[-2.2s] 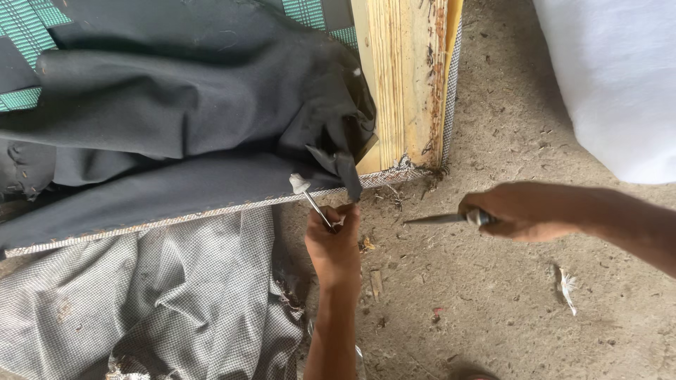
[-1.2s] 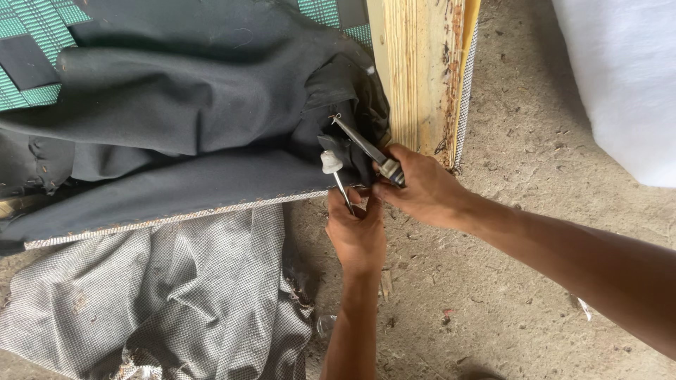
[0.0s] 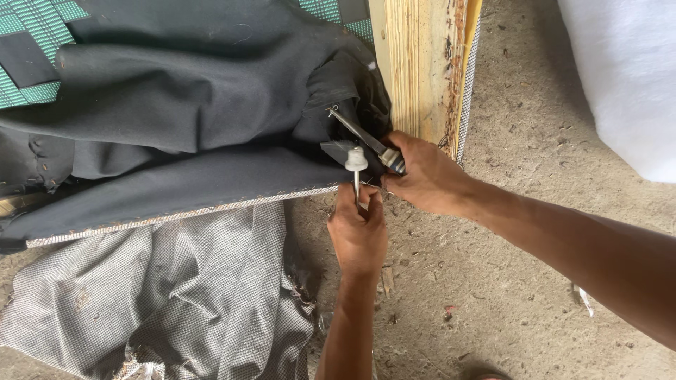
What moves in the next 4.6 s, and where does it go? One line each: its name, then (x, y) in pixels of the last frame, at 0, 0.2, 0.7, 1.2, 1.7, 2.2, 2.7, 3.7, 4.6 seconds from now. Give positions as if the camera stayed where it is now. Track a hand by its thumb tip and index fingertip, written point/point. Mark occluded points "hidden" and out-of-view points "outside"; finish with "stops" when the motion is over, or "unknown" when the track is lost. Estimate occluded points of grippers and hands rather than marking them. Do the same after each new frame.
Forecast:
screwdriver with white knob handle: (357, 185) (361, 187) (375, 213) (333, 206) (314, 177) (345, 201) (382, 226) (459, 116) (463, 115)
long-nose pliers with blue handles: (388, 155) (388, 158) (398, 157) (504, 206) (515, 213) (508, 231) (506, 199) (542, 224) (513, 73)
left hand: (372, 193)/(371, 200) (373, 197)/(371, 206) (403, 233)/(395, 234) (376, 207)/(347, 213) (336, 184)/(324, 182) (352, 206)/(363, 216) (384, 219)/(398, 219) (469, 118)/(472, 117) (473, 109)/(477, 106)
right hand: (384, 183)/(383, 158) (384, 186)/(380, 164) (387, 184)/(382, 169) (500, 231)/(495, 227) (505, 232)/(496, 229) (494, 249)/(483, 239) (498, 215)/(500, 216) (535, 257)/(520, 223) (562, 81)/(532, 26)

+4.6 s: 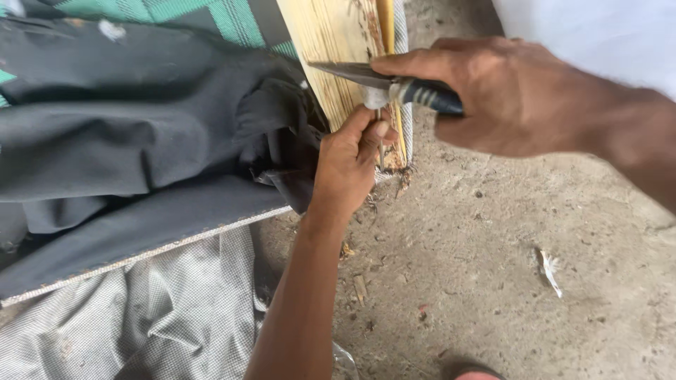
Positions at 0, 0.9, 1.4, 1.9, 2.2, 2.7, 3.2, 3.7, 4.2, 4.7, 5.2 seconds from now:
screwdriver with white knob handle: (379, 127) (383, 126) (386, 104) (384, 111) (384, 106) (381, 116) (382, 110) (381, 112) (382, 111) (405, 239) (345, 176)
long-nose pliers with blue handles: (399, 89) (402, 92) (431, 51) (459, 12) outside outside outside outside outside (443, 68) (473, 155)
left hand: (386, 120)/(392, 116) (389, 115)/(397, 115) (391, 114)/(399, 122) (388, 116)/(396, 125) (389, 115)/(397, 125) (386, 121)/(394, 128) (386, 118)/(395, 126) (385, 121)/(392, 133) (386, 122)/(392, 134) (405, 214)/(406, 219) (366, 173)/(367, 171)
right hand: (444, 91)/(406, 43) (423, 94)/(364, 52) (444, 41)/(433, 5) (447, 28)/(439, 10) (463, 80)/(413, 36) (443, 21)/outside (437, 29)/outside (441, 28)/(427, 11) (419, 39)/(428, 20) (448, 99)/(449, 92) (466, 183)/(471, 174)

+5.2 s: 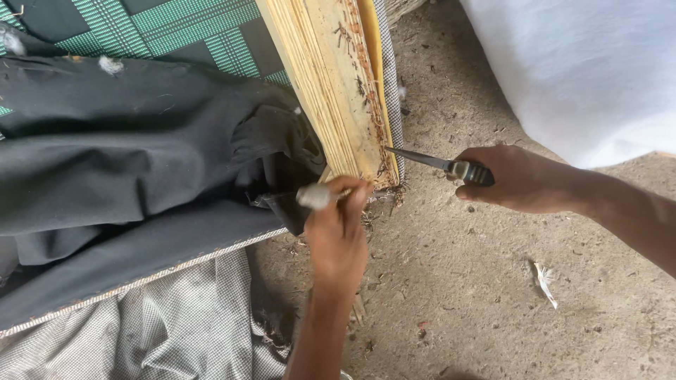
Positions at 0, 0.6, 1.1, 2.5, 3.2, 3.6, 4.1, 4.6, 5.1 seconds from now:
screwdriver with white knob handle: (338, 194) (375, 143) (384, 133) (387, 121) (380, 133) (326, 180) (385, 147) (392, 128) (382, 135)
long-nose pliers with blue handles: (459, 169) (441, 128) (445, 25) hidden (409, 78) (454, 128) (425, 41) (475, 22) (412, 13)
left hand: (358, 191)/(359, 189) (390, 149)/(383, 148) (396, 141)/(387, 136) (397, 133)/(386, 131) (393, 145)/(385, 153) (350, 181)/(350, 184) (401, 155)/(389, 158) (404, 147)/(391, 149) (396, 148)/(386, 153)
right hand: (454, 196)/(459, 187) (454, 160)/(436, 125) (451, 97)/(411, 55) (453, 91)/(422, 65) (441, 91)/(411, 62) (446, 162)/(453, 149) (439, 100)/(434, 55) (429, 91)/(421, 59) (425, 84)/(409, 52)

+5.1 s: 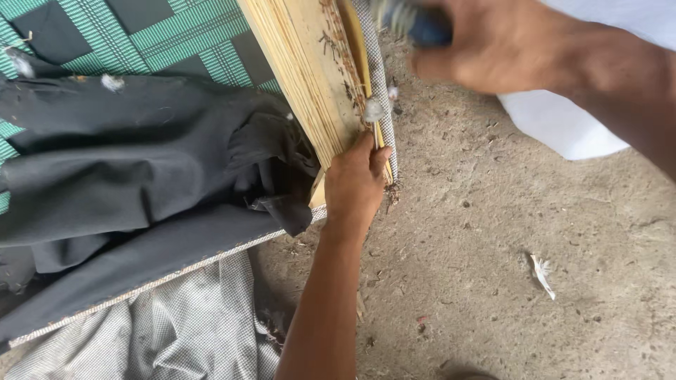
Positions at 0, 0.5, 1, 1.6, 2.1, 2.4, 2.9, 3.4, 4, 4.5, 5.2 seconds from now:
screwdriver with white knob handle: (375, 135) (376, 281) (366, 174) (381, 147) (373, 144) (371, 138) (369, 127) (369, 135) (347, 263) (356, 273) (366, 278)
long-nose pliers with blue handles: (396, 16) (454, 147) (433, 135) (423, 28) (404, 40) (395, 73) (385, 66) (379, 14) (466, 177) (454, 203) (457, 200)
left hand: (390, 148)/(380, 153) (379, 243)/(385, 238) (382, 174)/(376, 176) (390, 157)/(384, 156) (386, 154)/(381, 157) (386, 151)/(376, 157) (382, 147)/(375, 153) (383, 154)/(376, 158) (355, 263)/(364, 261) (365, 280)/(374, 284) (376, 288)/(385, 292)
right hand: (412, 85)/(396, 53) (459, 182)/(450, 128) (437, 176)/(436, 117) (430, 95)/(422, 38) (421, 103)/(392, 56) (422, 92)/(395, 62) (386, 75)/(361, 24) (364, 85)/(317, 36) (470, 202)/(454, 189) (467, 223)/(463, 223) (469, 220)/(467, 216)

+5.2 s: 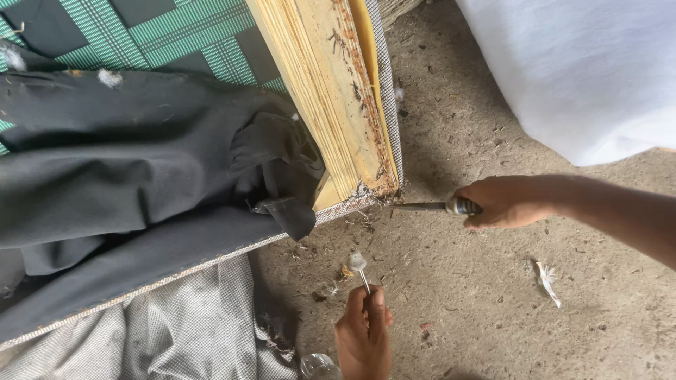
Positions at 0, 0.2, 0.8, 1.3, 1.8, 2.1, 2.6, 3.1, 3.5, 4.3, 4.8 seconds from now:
screwdriver with white knob handle: (365, 283) (368, 285) (370, 286) (366, 288) (369, 291) (374, 289) (374, 288) (376, 288) (379, 289) (374, 290) (369, 283)
long-nose pliers with blue handles: (456, 206) (461, 206) (442, 178) (464, 213) (447, 191) (429, 164) (451, 200) (445, 183) (437, 171) (452, 185) (443, 190)
right hand: (468, 225)/(465, 221) (472, 231)/(483, 230) (453, 171)/(448, 165) (471, 235)/(478, 234) (457, 188)/(457, 182) (446, 154)/(430, 147) (460, 221)/(473, 221) (448, 189)/(457, 181) (449, 171)/(440, 163) (453, 202)/(464, 198) (457, 209)/(463, 203)

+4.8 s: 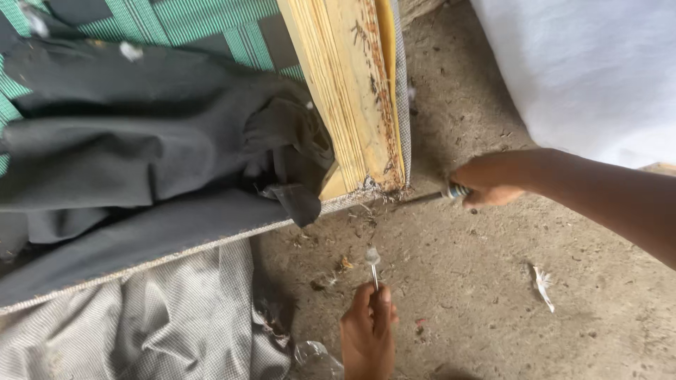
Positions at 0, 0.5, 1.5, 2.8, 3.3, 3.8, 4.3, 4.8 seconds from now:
screwdriver with white knob handle: (375, 279) (381, 282) (339, 232) (378, 162) (391, 157) (362, 228) (376, 244) (370, 258)
long-nose pliers with blue handles: (452, 192) (457, 200) (452, 186) (444, 154) (484, 202) (453, 169) (460, 191) (453, 182)
left hand: (383, 292)/(391, 297) (386, 292)/(393, 297) (357, 231)/(362, 231) (394, 166)/(389, 165) (401, 170)/(397, 179) (374, 235)/(376, 237) (388, 255)/(389, 259) (383, 264)/(384, 268)
right hand: (465, 211)/(471, 206) (466, 217)/(467, 222) (464, 197)/(462, 191) (453, 145)/(444, 137) (489, 222)/(484, 217) (489, 168)/(482, 163) (466, 212)/(484, 211) (465, 203)/(479, 199)

